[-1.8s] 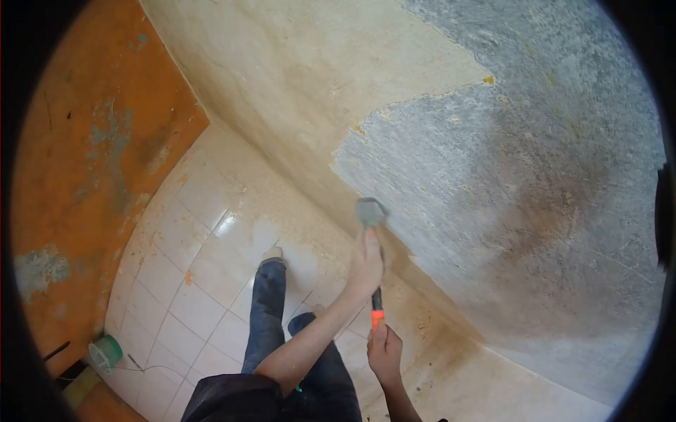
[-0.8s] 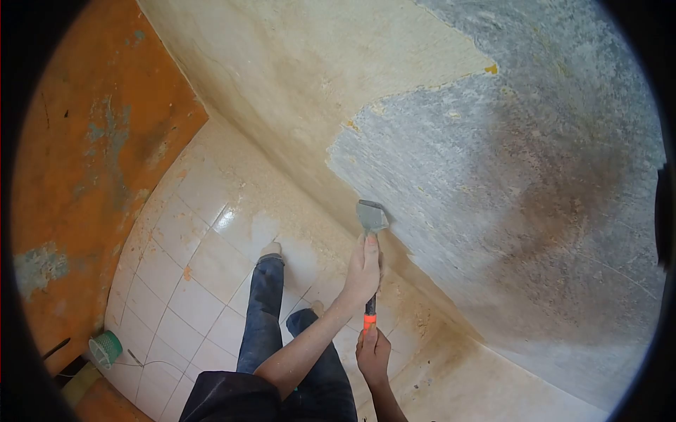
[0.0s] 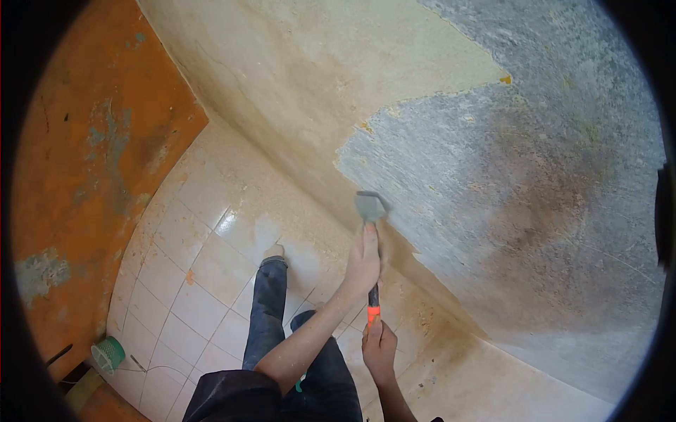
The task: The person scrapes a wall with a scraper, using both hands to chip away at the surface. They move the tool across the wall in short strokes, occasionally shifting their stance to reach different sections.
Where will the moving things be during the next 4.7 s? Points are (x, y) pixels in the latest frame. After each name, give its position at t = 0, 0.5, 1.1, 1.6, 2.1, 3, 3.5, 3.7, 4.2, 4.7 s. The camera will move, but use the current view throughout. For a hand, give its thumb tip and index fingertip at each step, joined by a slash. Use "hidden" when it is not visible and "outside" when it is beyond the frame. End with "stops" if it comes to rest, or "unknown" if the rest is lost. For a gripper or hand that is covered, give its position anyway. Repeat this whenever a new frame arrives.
left hand: (370, 227)/(381, 245) (375, 230)/(384, 245) (378, 235)/(384, 251) (377, 235)/(386, 246) (373, 226)/(383, 246) (371, 224)/(381, 244) (371, 225)/(379, 246) (366, 223)/(377, 244) (370, 225)/(383, 238) (377, 211)/(373, 222)

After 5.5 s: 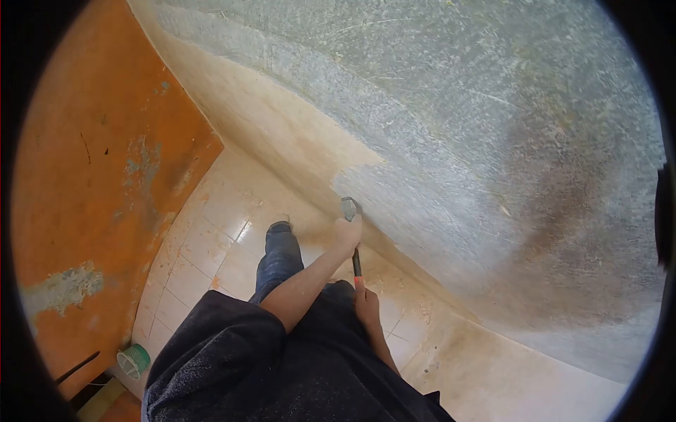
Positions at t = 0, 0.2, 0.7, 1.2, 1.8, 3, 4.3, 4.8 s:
long scraper with orange and black handle: (356, 253) (360, 258) (353, 254) (363, 258) (348, 244) (358, 255) (360, 256) (409, 299)
left hand: (360, 216)/(359, 227) (364, 220)/(363, 231) (357, 214)/(357, 225) (363, 220)/(362, 229) (347, 205)/(346, 215) (361, 216)/(358, 223) (363, 217)/(357, 223) (415, 283)/(413, 287)
right hand: (361, 281)/(359, 302) (364, 284)/(360, 307) (358, 280)/(356, 300) (366, 283)/(363, 304) (357, 271)/(357, 291) (364, 282)/(361, 301) (367, 288)/(358, 300) (411, 327)/(401, 334)

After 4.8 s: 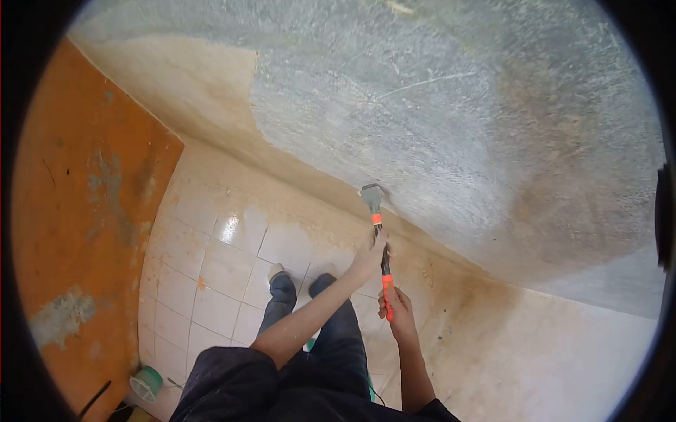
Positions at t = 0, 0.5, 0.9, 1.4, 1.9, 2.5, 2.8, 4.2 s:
long scraper with orange and black handle: (382, 251) (377, 239) (380, 251) (382, 246) (380, 244) (378, 242) (374, 240) (358, 240)
left hand: (384, 230)/(386, 237) (373, 219)/(379, 223) (378, 223)/(381, 229) (380, 222)/(385, 230) (375, 217)/(379, 226) (372, 215)/(379, 226) (366, 213)/(374, 227) (362, 200)/(360, 205)
right hand: (391, 286)/(381, 298) (392, 269)/(388, 286) (386, 281)/(379, 297) (393, 277)/(389, 292) (395, 270)/(389, 290) (395, 272)/(392, 293) (389, 271)/(387, 290) (365, 274)/(358, 288)

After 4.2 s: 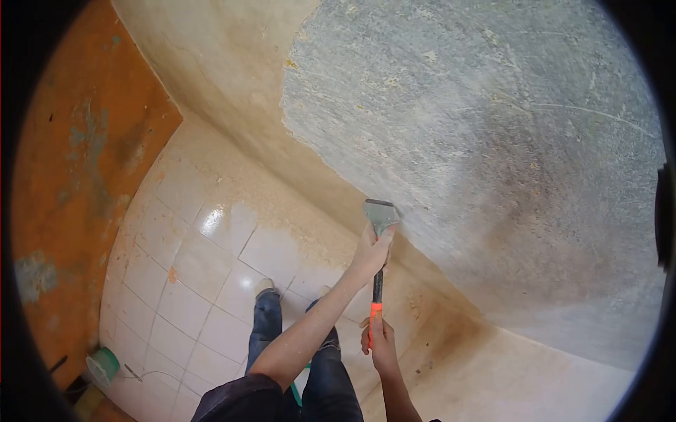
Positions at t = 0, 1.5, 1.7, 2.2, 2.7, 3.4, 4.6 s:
long scraper with orange and black handle: (378, 274) (388, 273) (387, 276) (369, 253) (367, 267) (367, 263) (371, 262)
left hand: (393, 227)/(388, 232) (395, 224)/(387, 234) (396, 227)/(389, 238) (373, 205)/(369, 221) (381, 214)/(374, 229) (380, 217)/(372, 227) (378, 214)/(372, 223)
right hand: (378, 315)/(366, 330) (392, 317)/(383, 331) (388, 319)/(378, 334) (385, 304)/(377, 319) (365, 313)/(359, 324) (369, 307)/(362, 317) (378, 312)/(369, 324)

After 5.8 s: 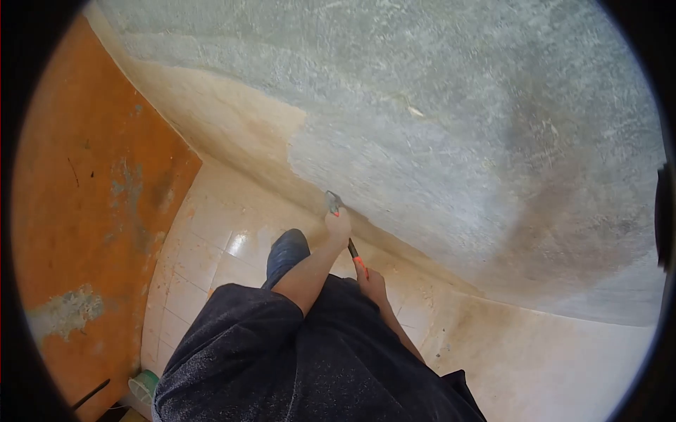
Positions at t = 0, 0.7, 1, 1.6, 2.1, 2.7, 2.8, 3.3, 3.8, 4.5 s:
long scraper with orange and black handle: (349, 239) (366, 249) (339, 228) (360, 245) (343, 238) (363, 248) (358, 243) (339, 238) (350, 243) (306, 209)
left hand: (342, 210)/(344, 217) (360, 217)/(363, 223) (329, 202)/(332, 209) (355, 213)/(357, 222) (337, 209)/(339, 216) (357, 213)/(358, 222) (352, 209)/(352, 218) (333, 202)/(335, 212) (346, 208)/(347, 218) (297, 178)/(299, 187)
right hand: (359, 264)/(363, 280) (378, 276)/(378, 289) (352, 256)/(357, 271) (373, 274)/(373, 286) (354, 265)/(357, 282) (374, 279)/(374, 290) (370, 273)/(371, 285) (347, 265)/(349, 279) (360, 275)/(360, 288) (323, 236)/(326, 250)

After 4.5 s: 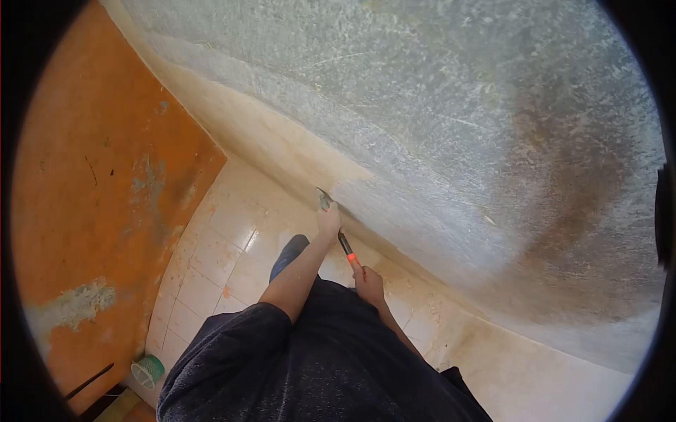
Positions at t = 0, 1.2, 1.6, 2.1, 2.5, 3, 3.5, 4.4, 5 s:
long scraper with orange and black handle: (341, 236) (360, 265) (362, 266) (362, 265) (367, 269) (363, 266) (361, 265) (357, 260) (352, 258)
left hand: (334, 204)/(335, 213) (364, 233)/(365, 234) (366, 234)/(365, 233) (366, 231)/(365, 237) (372, 237)/(371, 237) (367, 233)/(366, 239) (365, 231)/(365, 237) (362, 227)/(361, 231) (354, 220)/(353, 228)
right hand: (356, 266)/(356, 277) (361, 296)/(355, 308) (364, 296)/(358, 309) (367, 295)/(362, 309) (372, 297)/(365, 310) (364, 297)/(362, 309) (361, 297)/(359, 306) (360, 293)/(360, 304) (357, 291)/(355, 303)

